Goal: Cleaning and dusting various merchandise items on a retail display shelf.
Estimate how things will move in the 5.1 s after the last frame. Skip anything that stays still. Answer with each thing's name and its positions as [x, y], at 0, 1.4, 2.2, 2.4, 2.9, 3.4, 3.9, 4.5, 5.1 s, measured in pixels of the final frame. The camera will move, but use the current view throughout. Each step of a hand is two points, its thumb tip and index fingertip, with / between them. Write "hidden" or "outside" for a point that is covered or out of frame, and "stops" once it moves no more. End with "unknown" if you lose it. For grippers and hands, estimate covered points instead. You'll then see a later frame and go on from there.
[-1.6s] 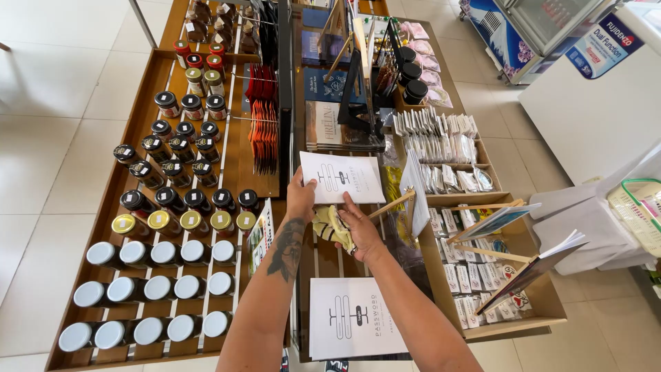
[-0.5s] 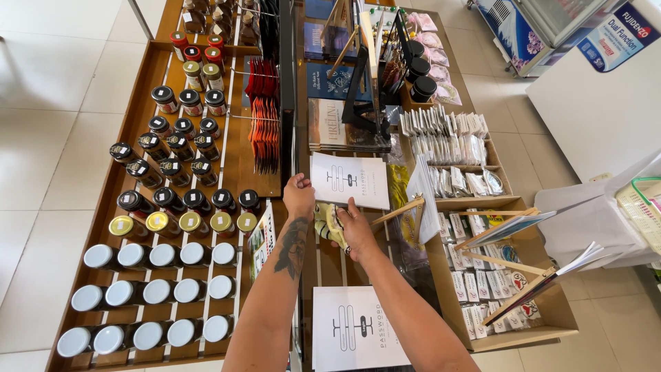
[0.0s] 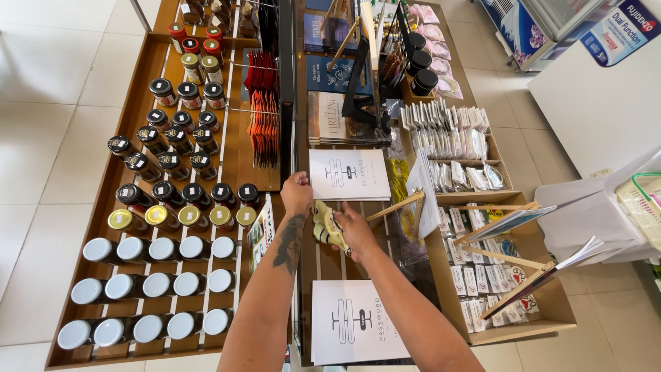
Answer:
yellow striped cloth: [327, 225] [323, 229] [330, 230] [343, 242] [362, 235] [362, 235] [362, 235] [362, 235] [381, 267]
white Password booklet: [349, 175] [349, 176] [348, 174] [350, 172] [343, 176] [345, 177] [347, 176] [347, 178] [355, 195]
left hand: [306, 186]/[305, 174] [319, 192]/[316, 194] [314, 195]/[318, 193] [315, 193]/[319, 192] [333, 205]/[345, 191] [338, 201]/[342, 194] [338, 196]/[335, 177] [311, 199]/[306, 179] [344, 235]/[338, 216]
right hand: [338, 211]/[345, 201] [328, 217]/[342, 197] [336, 219]/[338, 207] [355, 236]/[353, 234] [378, 228]/[383, 211] [375, 221]/[385, 204] [377, 221]/[390, 205] [378, 224]/[389, 207] [395, 250]/[387, 254]

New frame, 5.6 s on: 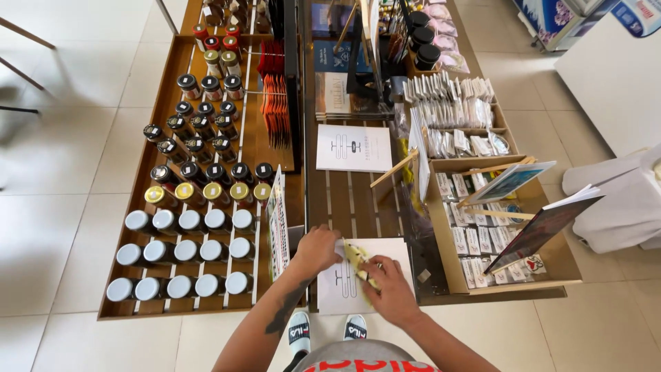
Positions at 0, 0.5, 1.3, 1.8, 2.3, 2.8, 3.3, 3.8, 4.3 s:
yellow striped cloth: [358, 260] [377, 251] [338, 242] [360, 216] [414, 229] [415, 236] [404, 238] [373, 228] [341, 207]
white Password booklet: [364, 276] [364, 276] [365, 259] [345, 229] [358, 229] [350, 222] [346, 217] [326, 174] [328, 143]
left hand: [340, 263]/[338, 241] [336, 248]/[334, 235] [325, 231]/[336, 228] [293, 213]/[308, 204] [318, 229]/[317, 220] [309, 224]/[309, 217] [299, 238]/[292, 212] [284, 196]/[277, 172] [288, 155]/[278, 136]
right hand: [362, 287]/[361, 267] [381, 270]/[381, 255] [344, 271]/[339, 245] [361, 245]/[361, 221] [408, 219]/[400, 206] [420, 210]/[397, 211] [393, 227]/[397, 207] [373, 223]/[377, 194] [343, 203]/[357, 176]

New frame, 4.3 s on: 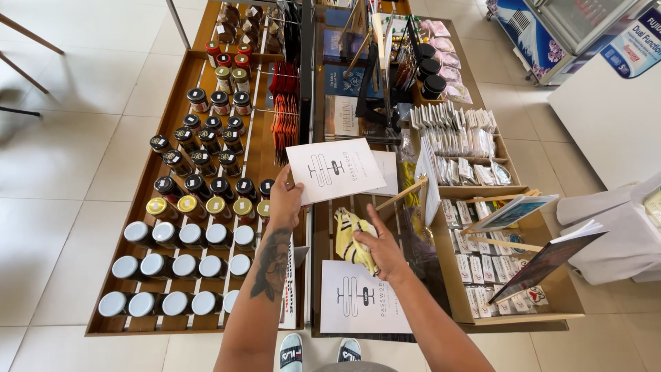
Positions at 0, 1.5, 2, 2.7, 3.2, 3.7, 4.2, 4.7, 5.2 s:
yellow striped cloth: [353, 239] [343, 202] [341, 206] [339, 204] [339, 207] [338, 207] [338, 204] [337, 205] [342, 212]
white Password booklet: [336, 170] [354, 161] [355, 161] [355, 160] [356, 160] [354, 161] [356, 162] [356, 162] [363, 169]
left hand: [301, 184]/[291, 165] [320, 172]/[320, 165] [317, 173]/[318, 165] [319, 174]/[317, 167] [322, 175]/[317, 168] [320, 176]/[317, 171] [321, 178]/[318, 172] [322, 177]/[318, 172] [331, 181]/[323, 174]
right hand: [356, 235]/[369, 207] [345, 191]/[362, 180] [343, 202]/[358, 186] [340, 202]/[354, 182] [339, 207]/[351, 187] [340, 204]/[355, 185] [340, 202]/[355, 183] [340, 202]/[354, 184] [341, 208]/[345, 194]

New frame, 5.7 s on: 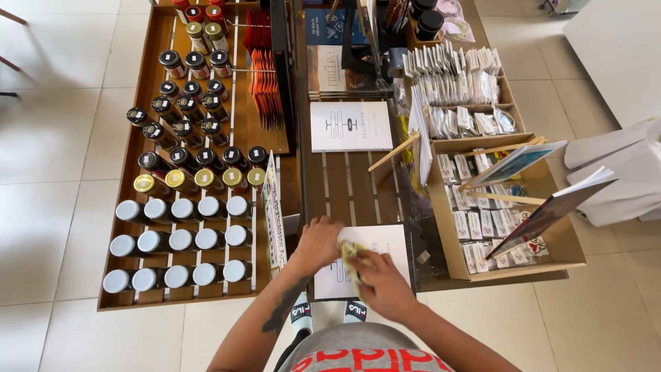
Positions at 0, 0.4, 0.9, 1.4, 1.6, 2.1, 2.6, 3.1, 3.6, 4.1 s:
yellow striped cloth: [352, 261] [389, 239] [363, 242] [318, 256] [353, 232] [362, 280] [350, 281] [362, 249] [346, 205] [330, 208]
white Password booklet: [360, 262] [361, 263] [369, 264] [348, 232] [335, 230] [355, 227] [338, 215] [330, 202] [319, 156] [332, 145]
left hand: [344, 246]/[340, 231] [335, 246]/[332, 233] [334, 240]/[349, 229] [305, 221]/[318, 204] [307, 232]/[303, 203] [318, 233]/[315, 209] [302, 220]/[297, 196] [290, 221]/[284, 203] [295, 191]/[281, 168] [310, 165]/[307, 147]
right hand: [364, 283]/[353, 256] [392, 266]/[387, 242] [364, 270]/[367, 243] [327, 280]/[316, 258] [361, 260]/[355, 237] [376, 240]/[350, 236] [355, 260]/[341, 242] [362, 217]/[355, 215] [351, 182]/[343, 180] [334, 188]/[342, 169]

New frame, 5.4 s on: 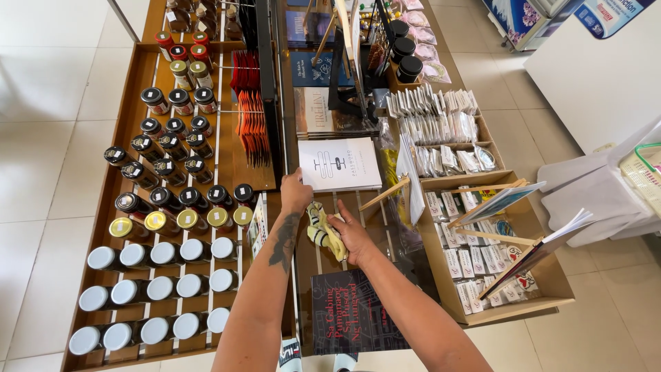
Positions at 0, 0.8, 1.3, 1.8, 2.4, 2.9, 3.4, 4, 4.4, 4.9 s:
yellow striped cloth: [324, 230] [321, 238] [319, 237] [327, 238] [359, 286] [396, 279] [371, 301] [390, 288] [386, 293] [384, 296]
white Password booklet: [339, 164] [339, 167] [338, 169] [341, 171] [376, 222] stops
white Password booklet: [410, 178] [410, 178] [410, 178] [410, 178] [410, 178] [410, 178] [410, 178] [410, 178] [410, 178] [401, 188]
left hand: [304, 188]/[298, 168] [308, 192]/[303, 177] [307, 194]/[305, 181] [311, 198]/[304, 179] [340, 292]/[350, 274] [347, 316]/[339, 284] [346, 314]/[337, 281] [373, 258]/[367, 234] [404, 204]/[391, 179] [404, 205]/[396, 187]
right hand: [329, 217]/[337, 202] [323, 224]/[330, 209] [322, 225]/[329, 208] [330, 223]/[326, 217] [361, 313]/[356, 290] [398, 309]/[391, 285] [384, 333]/[370, 304] [394, 296]/[389, 277] [389, 298]/[387, 280] [387, 300]/[383, 281]

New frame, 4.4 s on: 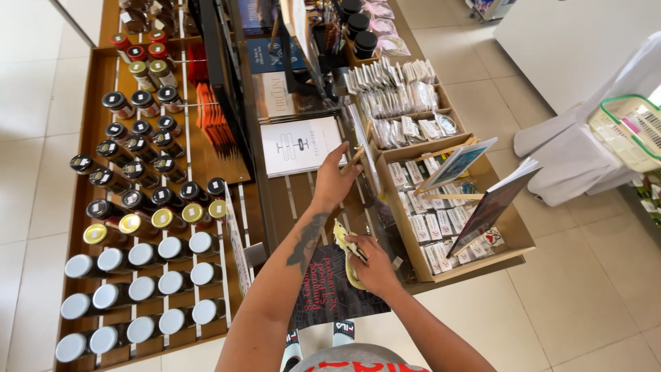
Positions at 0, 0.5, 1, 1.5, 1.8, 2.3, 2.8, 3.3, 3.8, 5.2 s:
yellow striped cloth: [348, 251] [346, 254] [389, 202] [339, 186] [325, 180] [337, 206] [324, 216] [323, 201] [323, 194] [330, 178]
white Password booklet: [364, 148] [355, 151] [335, 167] [315, 181] [311, 192] [300, 171] [293, 118] [291, 106] [296, 104] [298, 100]
small wooden easel: [353, 160] [347, 161] hidden hidden hidden hidden hidden hidden hidden [282, 124]
left hand: [359, 166]/[345, 142] [359, 167]/[352, 150] [326, 180]/[329, 159] [313, 199]/[317, 174] [312, 208]/[317, 182] [292, 191]/[296, 172] [287, 137]/[284, 114] [286, 119]/[283, 102] [292, 114]/[290, 99] [257, 158]/[253, 145]
right hand: [351, 256]/[348, 239] [349, 258]/[345, 240] [398, 209]/[397, 185] [339, 192]/[339, 170] [325, 190]/[325, 166] [337, 218]/[333, 199] [325, 216]/[326, 200] [324, 201]/[323, 187] [322, 195]/[324, 181] [329, 174]/[336, 149]

